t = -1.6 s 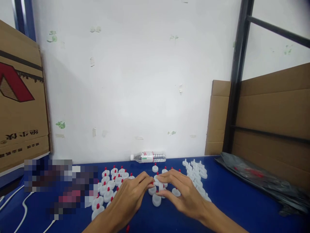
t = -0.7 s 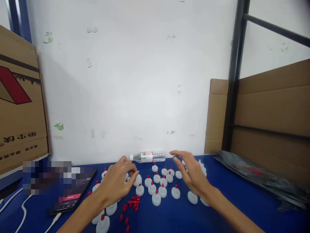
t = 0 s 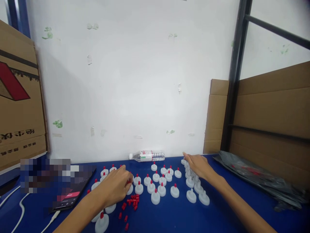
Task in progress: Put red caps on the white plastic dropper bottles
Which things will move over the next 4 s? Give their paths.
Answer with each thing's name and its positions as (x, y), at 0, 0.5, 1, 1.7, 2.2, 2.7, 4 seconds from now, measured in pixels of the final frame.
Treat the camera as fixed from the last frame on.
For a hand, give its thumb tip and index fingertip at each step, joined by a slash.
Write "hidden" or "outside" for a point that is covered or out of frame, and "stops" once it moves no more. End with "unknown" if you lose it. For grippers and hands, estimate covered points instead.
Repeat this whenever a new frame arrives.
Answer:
white plastic dropper top: hidden (184, 159) (181, 157) (156, 177) (157, 180) (156, 183) (176, 160)
small red cap: hidden hidden hidden (149, 178) (151, 180) (151, 183) (176, 156)
left hand: (128, 182)/(129, 187) (132, 189)/(133, 193) (133, 187)/(136, 191) (149, 179)/(150, 179) (151, 182)/(150, 182) (151, 184)/(149, 191) (132, 170)/(129, 177)
right hand: (184, 154)/(186, 163) (183, 154)/(186, 165) (178, 155)/(180, 156) (161, 184)/(155, 173) (160, 187)/(152, 182) (165, 185)/(155, 191) (176, 159)/(177, 168)

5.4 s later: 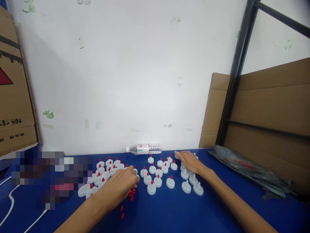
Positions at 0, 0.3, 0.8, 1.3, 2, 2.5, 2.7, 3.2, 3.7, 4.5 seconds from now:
white plastic dropper top: (178, 157) (178, 157) (178, 147) (158, 166) (154, 170) (154, 171) (153, 174) (161, 164) (177, 148) (176, 161)
small red cap: hidden hidden hidden (143, 166) (149, 170) (148, 173) (147, 176) (160, 158) (177, 144) (176, 157)
left hand: (132, 181)/(132, 190) (134, 181)/(135, 188) (136, 172)/(141, 174) (134, 168)/(144, 165) (140, 173)/(150, 173) (142, 175)/(147, 180) (144, 177)/(145, 188) (142, 173)/(140, 180) (132, 182)/(137, 184) (129, 185)/(133, 193)
right hand: (176, 152)/(180, 163) (176, 152)/(181, 164) (175, 148)/(173, 147) (161, 171)/(155, 160) (158, 177)/(151, 168) (158, 178)/(151, 169) (157, 180)/(150, 170) (165, 169)/(159, 167) (177, 147)/(174, 151) (183, 150)/(185, 157)

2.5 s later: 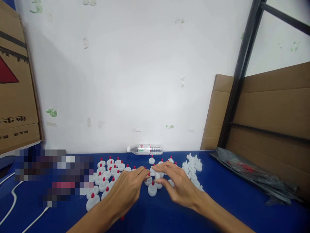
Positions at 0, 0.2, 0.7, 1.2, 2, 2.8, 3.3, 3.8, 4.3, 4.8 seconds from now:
white plastic dropper top: (155, 172) (155, 175) (162, 165) (179, 149) (177, 162) stops
small red cap: (149, 173) (148, 176) (162, 159) (179, 145) (177, 158) stops
white plastic dropper top: (189, 157) (189, 157) (189, 157) (189, 156) (188, 155) (184, 154) (162, 167) (155, 175) stops
left hand: (143, 175)/(148, 181) (145, 177)/(146, 188) (143, 173)/(141, 180) (133, 182)/(138, 184) (130, 185)/(134, 193) (136, 179)/(138, 184) (142, 171)/(146, 172) (150, 173)/(152, 174) (144, 176)/(150, 179) (146, 173)/(149, 178)
right hand: (159, 179)/(152, 169) (158, 181)/(151, 171) (167, 170)/(160, 168) (179, 148)/(175, 152) (184, 151)/(187, 159) (183, 155)/(183, 154) (159, 169)/(160, 165) (153, 182)/(150, 170) (155, 181)/(152, 171) (153, 180)/(151, 164)

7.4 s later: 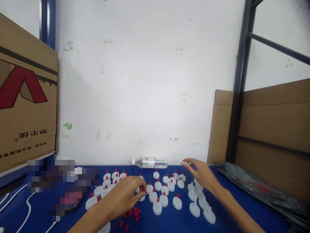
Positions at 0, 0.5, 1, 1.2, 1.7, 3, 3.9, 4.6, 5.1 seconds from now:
white plastic dropper top: (185, 163) (160, 186) (160, 187) (159, 188) (160, 196) (146, 198) (147, 201) stops
small red cap: hidden (153, 188) (153, 188) (152, 189) (154, 196) (147, 192) stops
white plastic dropper top: hidden hidden hidden hidden hidden hidden (198, 176) (167, 182) (162, 186)
small red cap: hidden hidden hidden hidden hidden hidden hidden (141, 182) (151, 185)
left hand: (144, 191)/(145, 194) (151, 190)/(157, 190) (150, 189)/(155, 192) (151, 189)/(155, 190) (153, 193)/(152, 210) (146, 193)/(148, 200) (135, 199)/(136, 206) (141, 185)/(145, 188) (152, 182)/(152, 186)
right hand: (183, 163)/(182, 163) (166, 194)/(161, 189) (163, 194)/(159, 195) (164, 194)/(160, 197) (165, 201)/(155, 197) (190, 161)/(189, 161) (194, 167)/(198, 176) (168, 185)/(162, 178) (164, 194)/(162, 175)

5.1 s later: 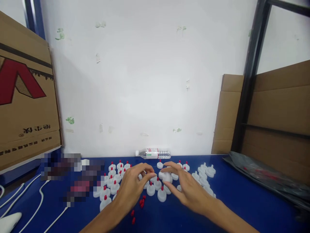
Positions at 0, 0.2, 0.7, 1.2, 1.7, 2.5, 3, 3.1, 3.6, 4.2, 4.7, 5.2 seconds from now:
white plastic dropper top: (165, 176) (165, 176) (166, 178) (164, 179) (164, 184) (195, 158) (192, 164) stops
small red cap: (155, 175) (158, 178) (158, 177) (158, 178) (158, 182) (194, 155) (192, 160) stops
white plastic dropper top: hidden hidden hidden hidden hidden hidden hidden hidden (204, 166) (202, 164) (175, 166) (165, 181)
small red cap: hidden hidden hidden hidden hidden hidden hidden hidden hidden (153, 173) (151, 177) (156, 180)
left hand: (155, 172)/(155, 176) (158, 177)/(159, 180) (159, 176)/(162, 178) (159, 179)/(160, 182) (159, 177)/(157, 193) (143, 188)/(143, 193) (142, 194)/(142, 199) (142, 193)/(141, 198) (147, 191)/(148, 191) (147, 187)/(148, 187) (147, 181)/(150, 182) (157, 183)/(159, 181)
right hand: (167, 183)/(165, 166) (167, 186)/(164, 166) (169, 183)/(161, 173) (168, 184)/(158, 174) (168, 186)/(157, 183) (195, 155)/(193, 159) (204, 155)/(200, 153) (205, 158)/(204, 159) (207, 167)/(201, 165) (201, 163)/(202, 162) (175, 169)/(172, 162) (165, 187)/(161, 175)

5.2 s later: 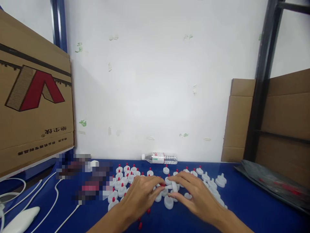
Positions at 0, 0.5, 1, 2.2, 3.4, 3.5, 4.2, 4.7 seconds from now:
white plastic dropper top: (172, 186) (172, 185) (171, 186) (210, 169) (206, 172) (206, 172) (206, 172) hidden
small red cap: (163, 185) (165, 184) (166, 188) (211, 164) (207, 167) (207, 167) (207, 167) hidden
white plastic dropper top: (222, 179) (222, 179) (222, 179) hidden (224, 179) (223, 177) (226, 160) (185, 166)
small red cap: hidden hidden hidden hidden hidden hidden (155, 186) (160, 178)
left hand: (164, 188)/(166, 186) (165, 187)/(168, 187) (167, 185)/(165, 203) (156, 190)/(151, 199) (150, 212)/(153, 209) (149, 212)/(151, 212) (156, 187)/(158, 191) (161, 179)/(162, 181)
right hand: (173, 193)/(168, 180) (173, 196)/(168, 178) (174, 198)/(168, 180) (210, 164)/(211, 166) (229, 184)/(220, 175) (226, 184)/(220, 177) (225, 161)/(229, 160) (187, 172)/(185, 163)

